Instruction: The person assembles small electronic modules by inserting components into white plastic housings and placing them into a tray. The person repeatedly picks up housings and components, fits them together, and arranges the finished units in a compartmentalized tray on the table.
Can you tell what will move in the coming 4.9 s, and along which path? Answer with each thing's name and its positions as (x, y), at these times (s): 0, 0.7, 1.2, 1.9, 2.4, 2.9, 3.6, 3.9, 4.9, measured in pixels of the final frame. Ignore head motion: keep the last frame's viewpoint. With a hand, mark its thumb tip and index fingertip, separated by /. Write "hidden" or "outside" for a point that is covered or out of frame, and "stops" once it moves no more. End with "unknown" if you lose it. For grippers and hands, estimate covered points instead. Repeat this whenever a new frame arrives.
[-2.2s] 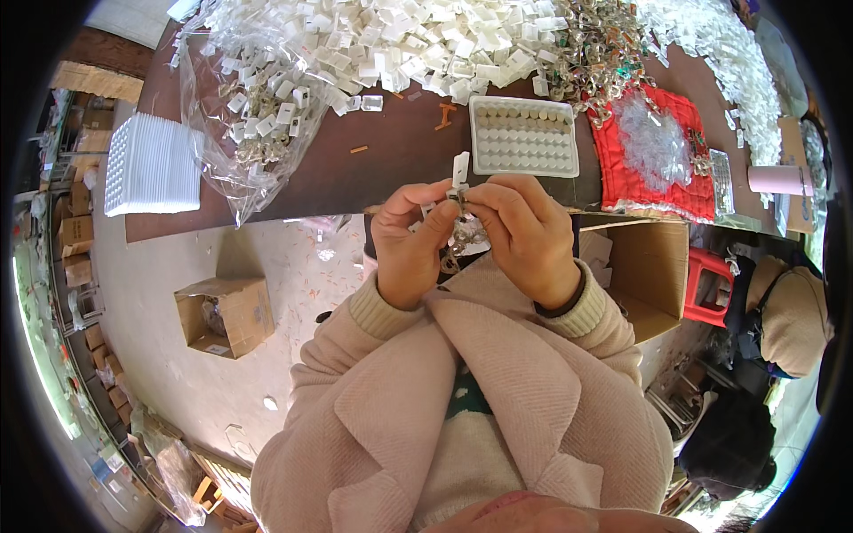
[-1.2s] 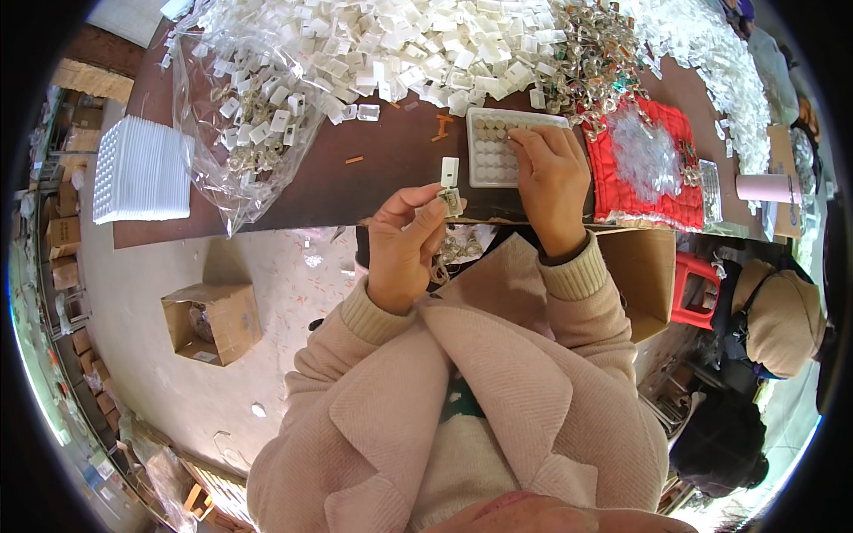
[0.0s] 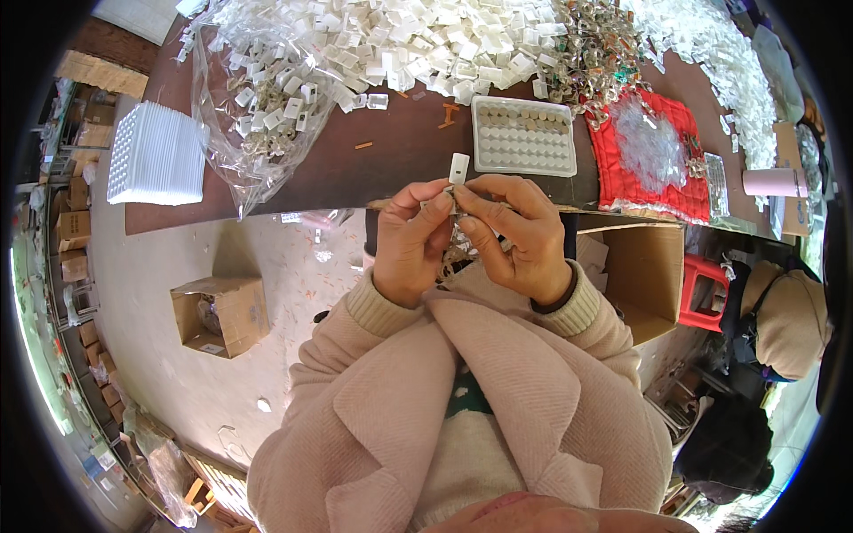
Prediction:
white plastic battery housing with LED wire: (456, 180) (456, 199) (454, 202) (495, 212) (496, 216) (494, 217) (495, 219) (488, 229) (478, 236)
left hand: (437, 196)/(444, 182) (434, 194)/(441, 180) (435, 195)/(453, 195) (476, 207)/(488, 197) (475, 208)/(489, 201) (475, 210)/(488, 203) (478, 213)/(482, 200) (472, 231)/(472, 216) (472, 236)/(470, 223)
right hand: (464, 222)/(464, 194) (469, 217)/(463, 197) (472, 218)/(467, 201) (611, 189)/(615, 177) (629, 183)/(633, 177) (627, 176)/(631, 165) (565, 199)/(569, 194) (510, 217)/(512, 211) (492, 234)/(494, 222)

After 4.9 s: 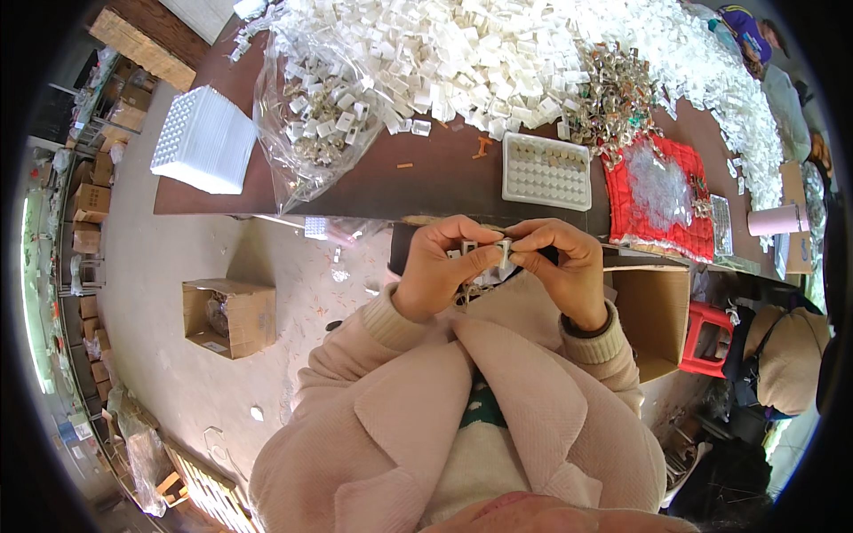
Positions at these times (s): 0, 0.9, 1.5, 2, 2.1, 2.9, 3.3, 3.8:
white hinged plastic battery housing: hidden hidden hidden (506, 159) (525, 169) (509, 193) (490, 193) (496, 194)
small circuit board with coiled LED wire: hidden hidden hidden hidden hidden hidden (647, 123) (664, 121)
left hand: (496, 252)/(496, 241) (421, 133)/(410, 128) (421, 148)/(421, 151) (488, 212)/(507, 189) (505, 201)/(509, 181) (508, 210)/(511, 199) (487, 206)/(490, 196) (493, 207)/(496, 198)
right hand: (514, 253)/(516, 242) (523, 240)/(521, 228) (504, 211)/(499, 200) (504, 172)/(508, 155) (521, 179)/(523, 168) (616, 145)/(621, 135) (635, 128)/(651, 112) (664, 118)/(669, 106)

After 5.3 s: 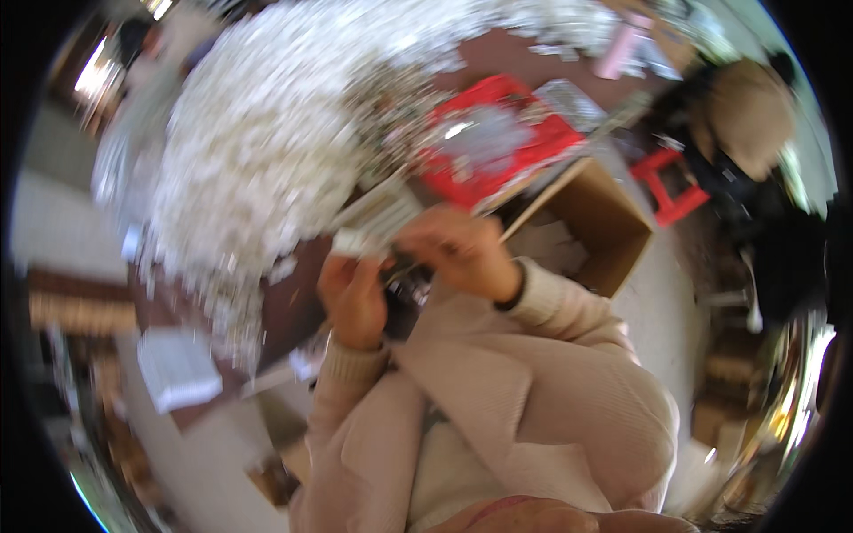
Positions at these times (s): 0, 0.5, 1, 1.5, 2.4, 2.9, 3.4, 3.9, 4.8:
white hinged plastic battery housing: (357, 245) (342, 270) (334, 258) (331, 263) (329, 264) (332, 268) (347, 262) (351, 253) (364, 256)
small circuit board with coiled LED wire: hidden (383, 265) (373, 262) (377, 267) (370, 263) (370, 276) (382, 280) stops
left hand: (372, 255)/(368, 243) (361, 279)/(342, 268) (351, 274)/(330, 271) (348, 278)/(328, 277) (331, 281)/(324, 275) (330, 284)/(327, 274) (344, 280)/(339, 267) (357, 272)/(351, 261) (356, 270)/(358, 261)
right hand: (413, 248)/(406, 235) (373, 267)/(363, 259) (362, 272)/(352, 253) (365, 276)/(368, 261) (357, 275)/(372, 257) (382, 285)/(360, 259) (404, 201)/(397, 193) (375, 263)/(360, 254) (394, 225)/(379, 214)

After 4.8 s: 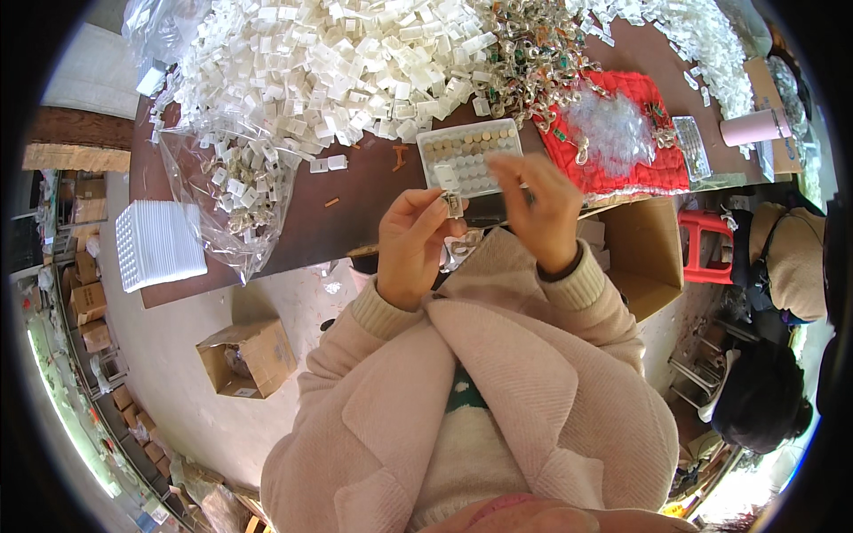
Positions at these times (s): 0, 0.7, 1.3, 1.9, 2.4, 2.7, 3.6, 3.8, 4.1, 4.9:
white hinged plastic battery housing: (449, 192) (452, 189) (442, 200) (445, 207) (437, 204) (435, 203) (460, 219) (468, 217) (477, 217) (477, 229)
small circuit board with coiled LED wire: (456, 229) (464, 230) (457, 237) (447, 255) (449, 249) (450, 249) (474, 249) stops
left hand: (434, 204)/(439, 194) (442, 202)/(443, 193) (426, 206)/(434, 198) (426, 214)/(435, 211) (414, 207)/(425, 190) (408, 203)/(430, 188) (442, 218)/(448, 215) (456, 211)/(461, 206) (462, 217)/(466, 206) (467, 236)/(462, 221)
right hand: (501, 175)/(494, 156) (475, 189)/(474, 178) (454, 219)/(456, 206) (453, 194)/(442, 180) (450, 224)/(443, 206) (449, 217)/(443, 206) (585, 181)/(585, 176) (595, 176)/(591, 168) (496, 215)/(491, 207) (492, 231)/(493, 225)

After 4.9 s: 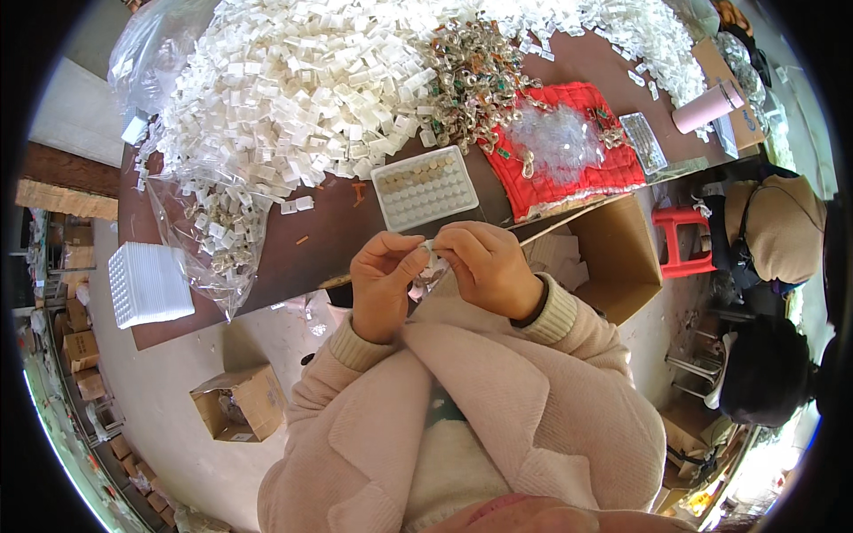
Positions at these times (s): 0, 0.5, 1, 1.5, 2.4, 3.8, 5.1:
white hinged plastic battery housing: (431, 249) (403, 249) hidden hidden hidden hidden hidden
white hinged plastic battery housing: hidden hidden hidden hidden (344, 207) (361, 221) (363, 220)
green circuit board with coiled LED wire: (522, 163) (511, 155) (445, 233) (418, 224) (412, 230) (409, 235) (394, 227)
left hand: (422, 257)/(416, 243) (397, 232)/(414, 218) (431, 233)/(434, 224) (366, 214)/(358, 204) (349, 227)/(335, 202) (378, 244)/(354, 235) (364, 230)/(360, 226)
right hand: (444, 250)/(443, 243) (509, 159)/(510, 147) (453, 232)/(443, 221) (430, 231)/(420, 211) (420, 231)/(415, 218) (393, 245)/(396, 230) (401, 224)/(417, 208)

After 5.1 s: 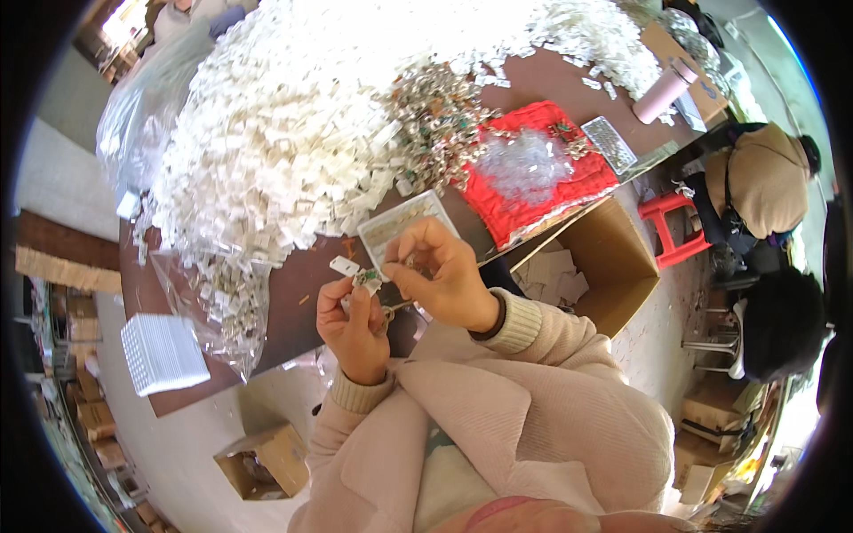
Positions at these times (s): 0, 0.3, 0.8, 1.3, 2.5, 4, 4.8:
white hinged plastic battery housing: (356, 273) (358, 267) (344, 283) (349, 290) (355, 287) (343, 283) (339, 284)
green circuit board with coiled LED wire: (384, 276) (453, 195) (566, 138) hidden hidden hidden hidden
small circuit board with coiled LED wire: hidden hidden hidden hidden (444, 75) (364, 282) (362, 294)
left hand: (358, 283)/(354, 280) (357, 279)/(357, 276) (341, 296)/(339, 293) (353, 301)/(351, 287) (359, 296)/(362, 285) (363, 296)/(343, 284) (360, 301)/(341, 294)
right hand: (390, 272)/(402, 256) (459, 203)/(474, 189) (569, 134)/(575, 133) (501, 101)/(499, 87) (443, 83)/(435, 73) (378, 279)/(366, 271) (374, 299)/(359, 288)

